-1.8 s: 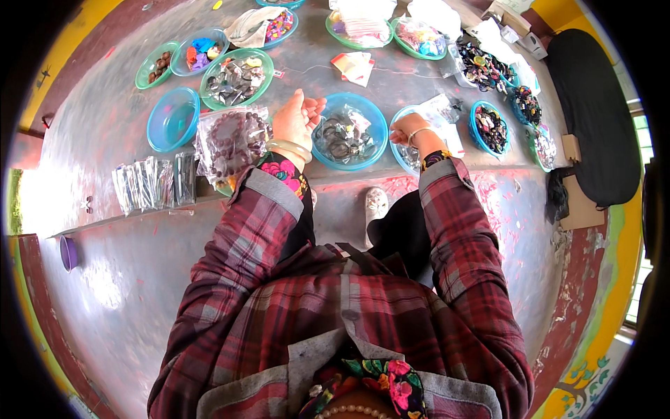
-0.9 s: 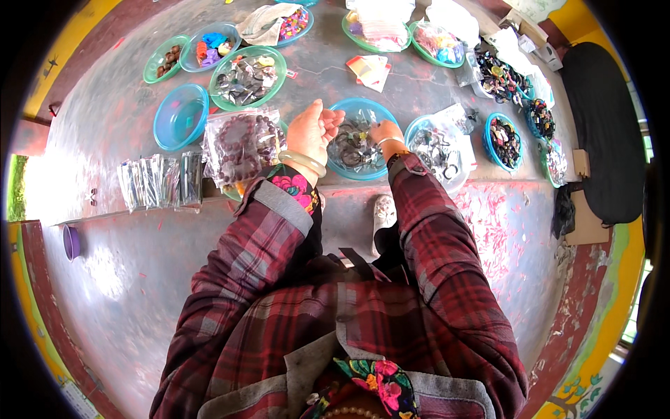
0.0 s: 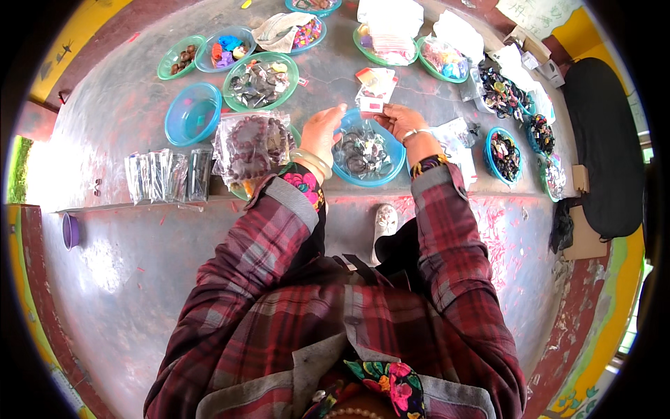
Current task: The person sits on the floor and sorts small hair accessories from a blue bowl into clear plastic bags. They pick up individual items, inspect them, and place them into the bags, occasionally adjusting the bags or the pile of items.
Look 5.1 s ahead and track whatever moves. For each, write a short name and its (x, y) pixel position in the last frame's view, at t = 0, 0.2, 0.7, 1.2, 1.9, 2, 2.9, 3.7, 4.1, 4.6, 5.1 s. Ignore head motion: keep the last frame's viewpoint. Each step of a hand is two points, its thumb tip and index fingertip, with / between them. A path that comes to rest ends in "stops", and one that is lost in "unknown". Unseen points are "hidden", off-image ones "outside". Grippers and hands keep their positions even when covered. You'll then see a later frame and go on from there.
clear packet with pink and white card: (372, 102) (363, 113) (363, 109) (358, 121) (368, 112) (380, 104) (362, 115) (439, 170) hidden hidden hidden
left hand: (338, 107)/(342, 112) (365, 116)/(371, 113) (368, 116)/(379, 114) (341, 99)/(356, 101) (314, 98)/(333, 100) (326, 98)/(346, 106) (340, 99)/(361, 102) (329, 101)/(343, 108) (326, 102)/(339, 108) stops
right hand: (384, 107)/(376, 105) (386, 113)/(377, 112) (372, 131)/(370, 131) (369, 132)/(367, 138) (390, 124)/(386, 126) (400, 121)/(399, 117) (382, 123)/(377, 125) (443, 168)/(440, 170) (437, 139)/(435, 146) (367, 157)/(369, 153) (363, 145)/(366, 144)

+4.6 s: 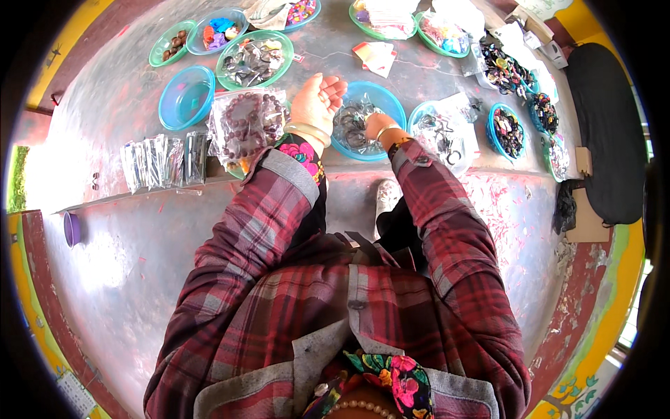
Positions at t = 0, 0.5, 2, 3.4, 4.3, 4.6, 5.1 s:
clear packet with thick black hair ring: hidden (354, 107) (353, 88) (468, 110) hidden hidden hidden
left hand: (317, 75)/(332, 81) (319, 76)/(333, 80) (312, 65)/(336, 65) (361, 91)/(363, 101) (331, 80)/(340, 88) (324, 77)/(335, 87) (328, 81)/(338, 90)
right hand: (369, 131)/(370, 128) (364, 120)/(367, 118) (369, 97)/(369, 103) (474, 109)/(474, 112) (430, 105)/(425, 100) (381, 120)/(382, 113) (364, 119)/(367, 114)

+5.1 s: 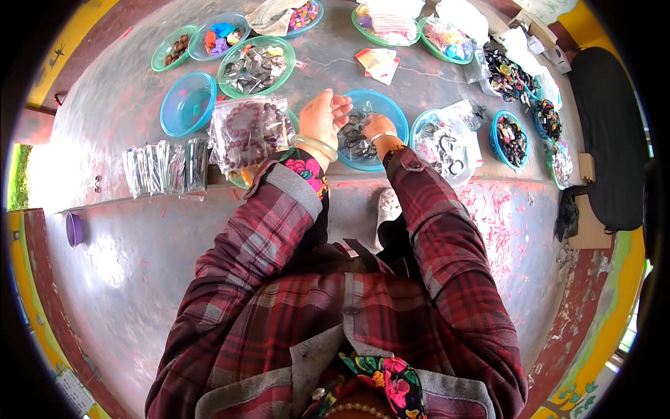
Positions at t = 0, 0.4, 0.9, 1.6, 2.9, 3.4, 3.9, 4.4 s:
clear packet with black hair tie and green charm: hidden (363, 105) (348, 94) (357, 110) (444, 142) hidden hidden hidden
clear packet with black looped hair ties: hidden hidden hidden hidden hidden hidden (350, 119) (343, 91)
left hand: (327, 92)/(337, 100) (326, 91)/(336, 99) (367, 102)/(373, 100) (348, 86)/(357, 88) (325, 83)/(328, 100) (328, 87)/(334, 92) (324, 88)/(332, 92) (362, 97)/(370, 97)
right hand: (365, 127)/(368, 123) (374, 108)/(375, 108) (370, 110)/(366, 105) (369, 114)/(367, 115) (456, 139)/(453, 137) (366, 132)/(370, 129) (359, 117)/(359, 117) (366, 107)/(363, 100)

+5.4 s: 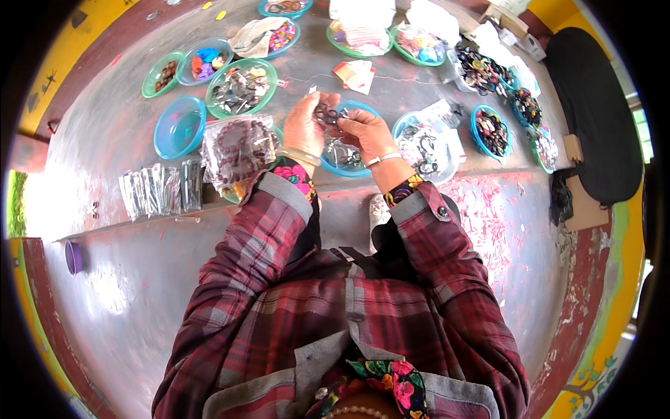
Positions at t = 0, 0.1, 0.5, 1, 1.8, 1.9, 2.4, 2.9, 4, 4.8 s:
clear packet with black looped hair ties: (329, 114) (330, 114) (407, 111) hidden hidden hidden hidden hidden hidden hidden
clear packet with thin hair tie: hidden hidden hidden hidden hidden hidden (359, 122) (338, 122) (345, 127) (421, 86)
left hand: (312, 96)/(321, 97) (310, 96)/(318, 97) (303, 98)/(311, 103) (309, 100)/(317, 105) (306, 99)/(311, 109) (306, 100)/(311, 108) (307, 101)/(314, 108) (334, 102)/(340, 105) (343, 104)/(351, 108) (354, 125)/(353, 130)
right hand: (343, 120)/(343, 120) (346, 119)/(345, 121) (419, 113)/(418, 109) (439, 122)/(441, 118) (356, 141)/(360, 137) (355, 142)/(360, 137) (364, 122)/(365, 119) (347, 118)/(345, 113) (350, 118)/(347, 119) (424, 95)/(422, 93)

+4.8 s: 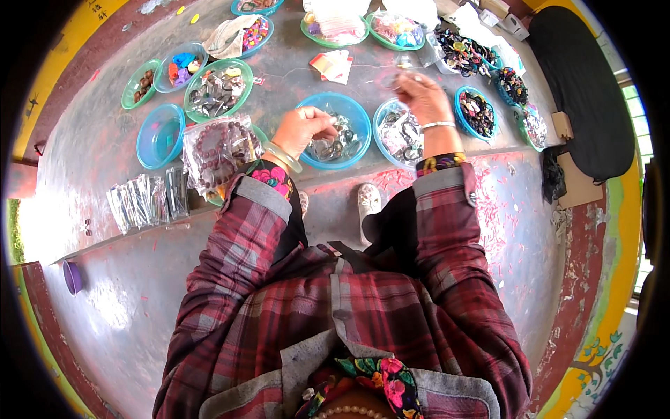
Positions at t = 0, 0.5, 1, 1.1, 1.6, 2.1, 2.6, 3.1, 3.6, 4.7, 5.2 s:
clear packet with thin hair tie: (399, 71) (407, 128) hidden hidden hidden hidden hidden hidden hidden hidden hidden
clear packet with dark hair accessory: hidden hidden hidden hidden hidden (319, 110) (308, 97) (311, 116) (406, 111) hidden hidden
left hand: (331, 117)/(331, 122) (324, 108)/(328, 115) (281, 96)/(293, 103) (279, 97)/(291, 103) (282, 98)/(292, 104) (309, 98)/(316, 99) (318, 101)/(329, 102) (300, 93)/(310, 102) (281, 93)/(290, 94) (279, 96)/(292, 101) (286, 97)/(296, 101)
right hand: (403, 80)/(400, 78) (416, 131)/(415, 125) (369, 123)/(366, 121) (350, 134)/(348, 133) (337, 143)/(337, 140) (326, 108)/(323, 108) (325, 111)/(321, 113) (320, 118)/(317, 121) (410, 112)/(413, 116) (325, 145)/(333, 141) (341, 103)/(338, 98)

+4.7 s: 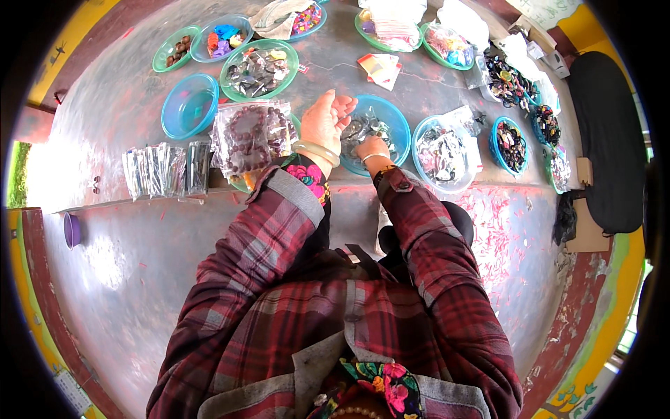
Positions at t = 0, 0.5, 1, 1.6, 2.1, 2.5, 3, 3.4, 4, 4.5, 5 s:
clear packet with brown hair ring: hidden (382, 107) (367, 105) (364, 117) (456, 121) hidden hidden hidden hidden hidden hidden
clear packet with black hair band: hidden hidden hidden hidden hidden hidden hidden (353, 125) (363, 105) (363, 92) (359, 110)
left hand: (330, 92)/(343, 100) (338, 95)/(346, 100) (381, 115)/(387, 112) (356, 92)/(366, 94) (332, 86)/(342, 92) (336, 88)/(347, 95) (320, 88)/(329, 96) (324, 92)/(334, 100) (327, 93)/(332, 99) (379, 107)/(387, 105) (352, 92)/(360, 94)
right hand: (360, 147)/(367, 144) (390, 111)/(387, 105) (378, 123)/(372, 116) (375, 127)/(372, 125) (461, 127)/(460, 128) (468, 162)/(473, 160) (380, 135)/(377, 133) (360, 126)/(361, 116) (377, 107)/(378, 108) (382, 113)/(379, 108) (372, 121)/(368, 119)

